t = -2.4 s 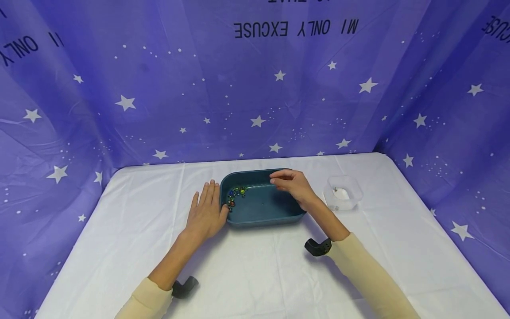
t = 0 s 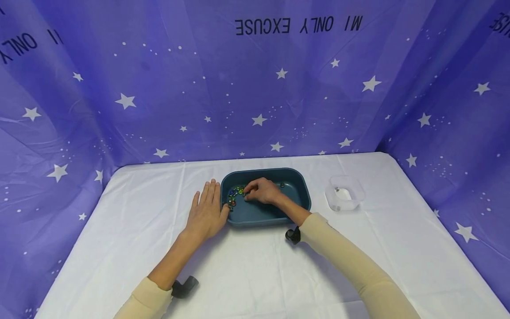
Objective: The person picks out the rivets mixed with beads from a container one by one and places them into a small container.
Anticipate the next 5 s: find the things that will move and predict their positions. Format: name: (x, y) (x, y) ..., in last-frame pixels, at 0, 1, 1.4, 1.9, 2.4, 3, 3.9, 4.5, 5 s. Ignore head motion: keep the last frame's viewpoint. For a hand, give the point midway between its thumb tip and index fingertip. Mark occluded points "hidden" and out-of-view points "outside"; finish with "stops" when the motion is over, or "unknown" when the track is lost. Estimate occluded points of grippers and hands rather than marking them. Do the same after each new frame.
small metal rivet: (245, 195) (245, 190) (249, 188) (268, 176) (295, 172) (335, 169) (353, 176) (355, 180) hidden
right hand: (243, 197) (242, 192) (247, 189) (266, 178) (294, 171) (335, 169) (355, 176) (357, 180) (358, 180)

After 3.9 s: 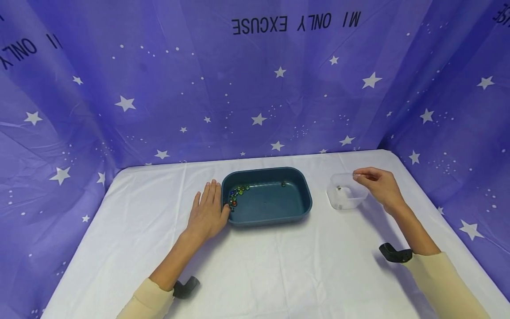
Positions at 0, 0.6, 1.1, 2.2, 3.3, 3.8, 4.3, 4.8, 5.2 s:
right hand: (356, 175) (358, 178) (359, 178) (310, 177) (239, 199) (232, 209) stops

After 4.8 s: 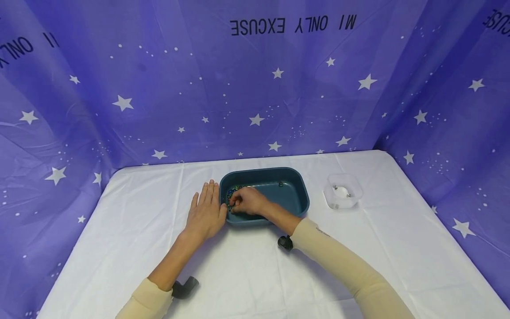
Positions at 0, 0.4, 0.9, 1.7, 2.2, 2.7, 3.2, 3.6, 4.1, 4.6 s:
small metal rivet: hidden hidden (231, 208) (231, 205) (241, 196) (266, 180) (308, 168) (339, 172) (353, 175) (355, 177)
right hand: (230, 210) (230, 211) (229, 211) (229, 209) (240, 196) (266, 182) (307, 170) (338, 174) (353, 176) (355, 179)

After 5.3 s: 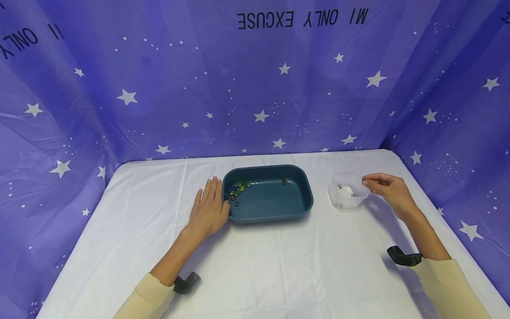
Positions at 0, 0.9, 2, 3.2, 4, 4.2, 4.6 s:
right hand: (363, 181) (361, 176) (305, 176) (248, 195) (240, 201) stops

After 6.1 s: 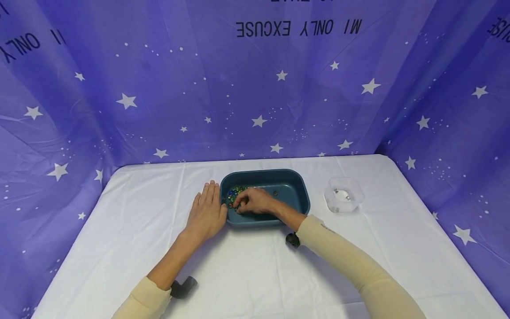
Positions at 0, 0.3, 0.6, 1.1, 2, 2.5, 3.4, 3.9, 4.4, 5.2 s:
small metal rivet: hidden (236, 210) (238, 207) (243, 195) (291, 174) (327, 172) (350, 179) (353, 181) hidden hidden
right hand: (234, 212) (236, 212) (237, 209) (241, 197) (292, 176) (329, 176) (352, 182) (356, 183) (357, 183) (327, 174)

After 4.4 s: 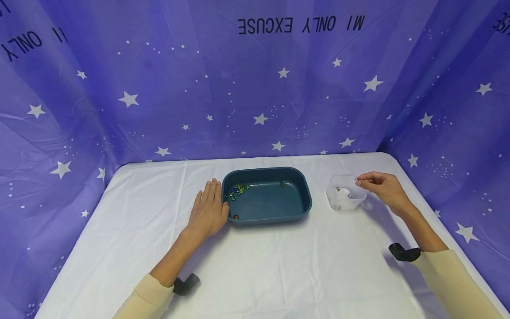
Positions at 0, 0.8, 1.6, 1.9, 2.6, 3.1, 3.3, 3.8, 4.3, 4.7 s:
right hand: (359, 181) (329, 173) (267, 182) (253, 187) (239, 196) stops

